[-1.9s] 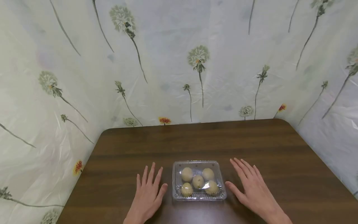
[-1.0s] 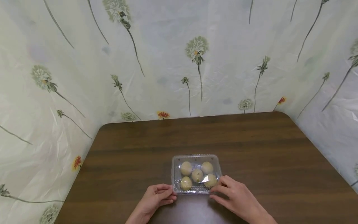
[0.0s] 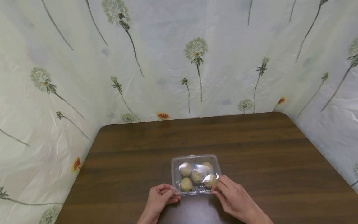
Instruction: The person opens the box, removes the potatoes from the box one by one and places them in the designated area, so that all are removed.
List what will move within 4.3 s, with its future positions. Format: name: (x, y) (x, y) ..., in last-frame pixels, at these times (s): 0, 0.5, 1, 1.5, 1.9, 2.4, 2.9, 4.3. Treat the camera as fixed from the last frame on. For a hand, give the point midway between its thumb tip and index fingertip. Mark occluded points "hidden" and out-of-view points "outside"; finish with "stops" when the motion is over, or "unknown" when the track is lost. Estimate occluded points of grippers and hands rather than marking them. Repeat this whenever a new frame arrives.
clear plastic clamshell box: (196, 175) (197, 174) (197, 172) (196, 166) stops
left hand: (183, 187) (182, 186) (182, 180) stops
right hand: (218, 189) (220, 185) (226, 178) (230, 178) (228, 178) (225, 177) (220, 176) (212, 178)

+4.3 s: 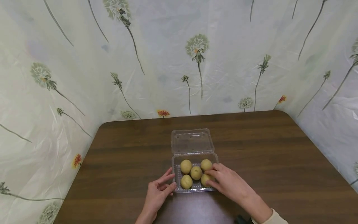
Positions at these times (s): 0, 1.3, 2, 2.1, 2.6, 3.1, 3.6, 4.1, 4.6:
small yellow potato: (208, 180) (206, 180) (207, 179) (207, 179) (207, 178) (208, 177) (211, 176) (214, 176) (217, 172)
right hand: (211, 175) (208, 175) (209, 175) (209, 175) (210, 176) (213, 175) (218, 173) (221, 172) (225, 169)

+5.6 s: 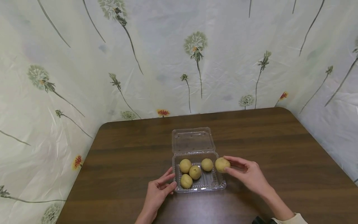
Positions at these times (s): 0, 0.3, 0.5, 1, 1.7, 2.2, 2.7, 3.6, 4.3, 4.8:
small yellow potato: (223, 166) (224, 163) (224, 162) (226, 160) (229, 157) (231, 155) (231, 154) (231, 150) stops
right hand: (230, 162) (231, 159) (232, 158) (234, 156) (236, 152) (238, 149) (238, 148) (238, 145) stops

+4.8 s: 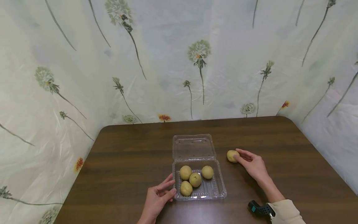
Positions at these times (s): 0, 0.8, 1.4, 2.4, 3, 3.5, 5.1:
right hand: (240, 151) (241, 151) (243, 152) (245, 152) (249, 156) (250, 158) (231, 167)

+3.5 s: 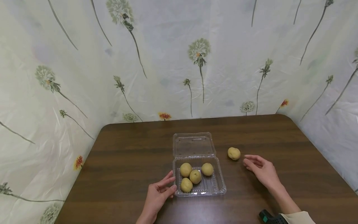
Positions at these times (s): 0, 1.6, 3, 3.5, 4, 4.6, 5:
right hand: (249, 155) (231, 164) (220, 166) (214, 171) (213, 172) (211, 171) (211, 169)

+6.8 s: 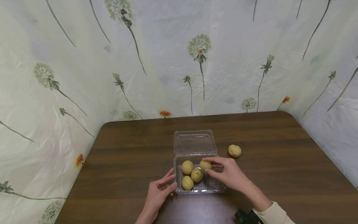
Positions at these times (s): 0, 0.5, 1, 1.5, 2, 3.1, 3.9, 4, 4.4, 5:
small yellow potato: (206, 166) (208, 167) (212, 166) (216, 164) (219, 165) (226, 166) (232, 167) (233, 167) (235, 167) (237, 166)
right hand: (210, 164) (214, 163) (219, 161) (222, 160) (226, 160) (232, 160) (239, 162) (239, 162) (241, 161) (244, 161)

